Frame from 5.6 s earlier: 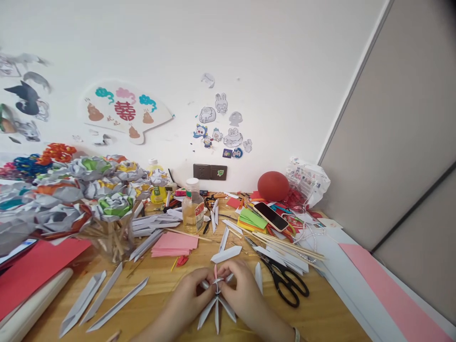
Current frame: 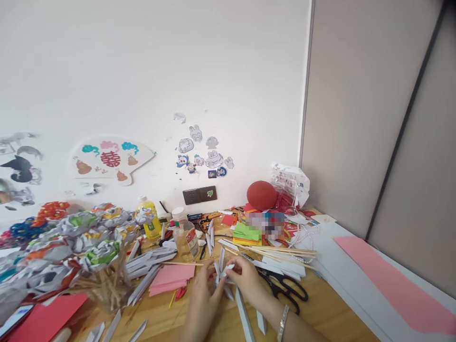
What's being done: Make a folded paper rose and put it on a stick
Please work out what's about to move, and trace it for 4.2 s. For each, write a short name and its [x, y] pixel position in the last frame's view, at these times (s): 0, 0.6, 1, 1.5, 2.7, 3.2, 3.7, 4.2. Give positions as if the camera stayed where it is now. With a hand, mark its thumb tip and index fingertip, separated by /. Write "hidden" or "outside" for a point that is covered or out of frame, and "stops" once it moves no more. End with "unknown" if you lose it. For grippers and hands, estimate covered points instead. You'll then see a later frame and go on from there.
white and pink folded paper flower: [220, 277] [225, 278] [221, 286] [220, 282] [218, 293] [221, 307] [217, 309] [210, 312]
left hand: [221, 276]/[214, 261] [216, 273]/[219, 272] [222, 280]/[226, 272] [219, 281]/[219, 281] [216, 288]/[213, 290] [226, 305]/[219, 298] [214, 302]/[217, 298] [212, 285]/[212, 292]
right hand: [228, 271]/[227, 267] [230, 266]/[228, 260] [224, 274]/[225, 269] [220, 278]/[223, 278] [218, 285]/[221, 283] [222, 303]/[225, 292] [225, 298]/[221, 301] [219, 295]/[216, 297]

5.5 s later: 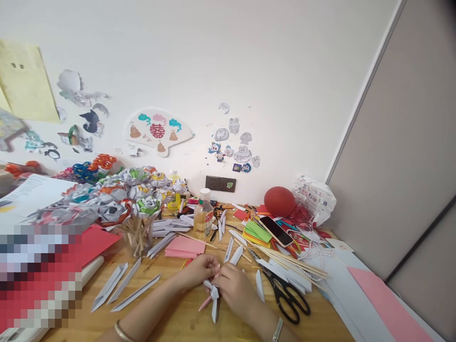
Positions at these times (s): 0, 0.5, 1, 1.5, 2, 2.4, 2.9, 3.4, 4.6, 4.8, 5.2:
white and pink folded paper flower: [214, 292] [221, 262] [228, 271] [229, 271] [228, 274] [229, 274] [228, 273] [228, 273] [228, 275] [228, 278] [229, 280]
left hand: [226, 270]/[218, 272] [220, 248]/[216, 253] [225, 266]/[231, 252] [228, 262]/[230, 257] [226, 264]/[230, 258] [229, 263]/[228, 262] [233, 264]/[226, 266] [231, 264]/[229, 264] [235, 268]/[228, 271] [236, 271]/[228, 276] [234, 273]/[224, 277]
right hand: [215, 283]/[210, 288] [237, 254]/[236, 250] [229, 261]/[232, 257] [229, 263]/[232, 259] [231, 266]/[235, 262] [230, 267]/[233, 263] [229, 269]/[232, 263] [231, 266]/[233, 261] [231, 268]/[231, 265] [226, 274]/[228, 267] [229, 275]/[230, 270]

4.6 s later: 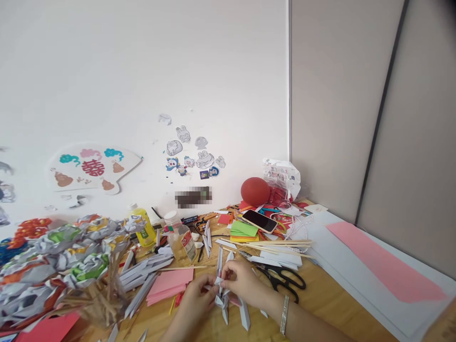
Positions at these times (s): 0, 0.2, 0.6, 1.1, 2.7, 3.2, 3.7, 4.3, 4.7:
white and pink folded paper flower: [222, 294] [222, 298] [225, 298] [218, 303] [216, 297] [215, 300] [214, 295] [219, 281] [219, 283]
left hand: [225, 283]/[222, 289] [227, 287]/[223, 294] [227, 289]/[218, 298] unknown
right hand: [223, 284]/[222, 281] [219, 293]/[221, 285] [224, 292]/[223, 286] [220, 293]/[219, 292] [224, 292]/[209, 292] [224, 296]/[212, 300] [218, 301]/[208, 288] [223, 285]/[215, 273] [224, 286]/[214, 278]

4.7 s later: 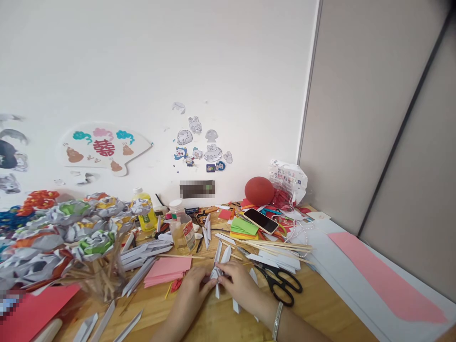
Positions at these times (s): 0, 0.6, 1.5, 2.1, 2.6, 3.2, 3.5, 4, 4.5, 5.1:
left hand: [217, 279]/[215, 279] [218, 287]/[215, 291] [219, 282]/[214, 284] [218, 281]/[220, 277] [217, 284]/[220, 272] [215, 283]/[221, 267] [215, 281]/[220, 279] [217, 281]/[223, 279] [212, 279]/[215, 273] [205, 273]/[211, 272]
right hand: [220, 278]/[212, 270] [219, 278]/[222, 280] [221, 284]/[219, 271] [223, 278]/[218, 276] [222, 281]/[219, 269] [220, 283]/[222, 280] [219, 281]/[222, 280] [218, 281]/[221, 279] [232, 256]/[231, 258] [220, 273]/[215, 272]

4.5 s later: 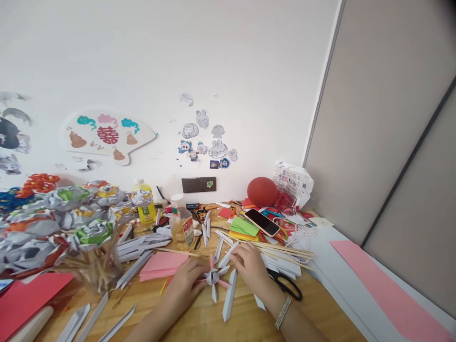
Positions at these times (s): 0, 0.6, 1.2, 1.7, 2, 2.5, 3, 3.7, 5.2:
white and pink folded paper flower: [213, 276] [212, 274] [209, 291] [208, 288] [208, 284] [212, 275] [220, 279] [217, 276] [216, 294]
left hand: [209, 279]/[212, 273] [203, 272]/[209, 271] [212, 270]/[210, 274] [210, 266]/[205, 274] [209, 264]/[204, 271] [205, 261]/[204, 264] [215, 274]/[220, 264] [215, 275]/[215, 268] [215, 282]/[209, 288]
right hand: [231, 256]/[229, 258] [219, 273]/[214, 271] [213, 281]/[213, 287] [213, 283]/[206, 287] [209, 297]/[206, 280] [223, 262]/[222, 257] [223, 267]/[221, 260] [221, 271]/[220, 269] [219, 279]/[220, 280]

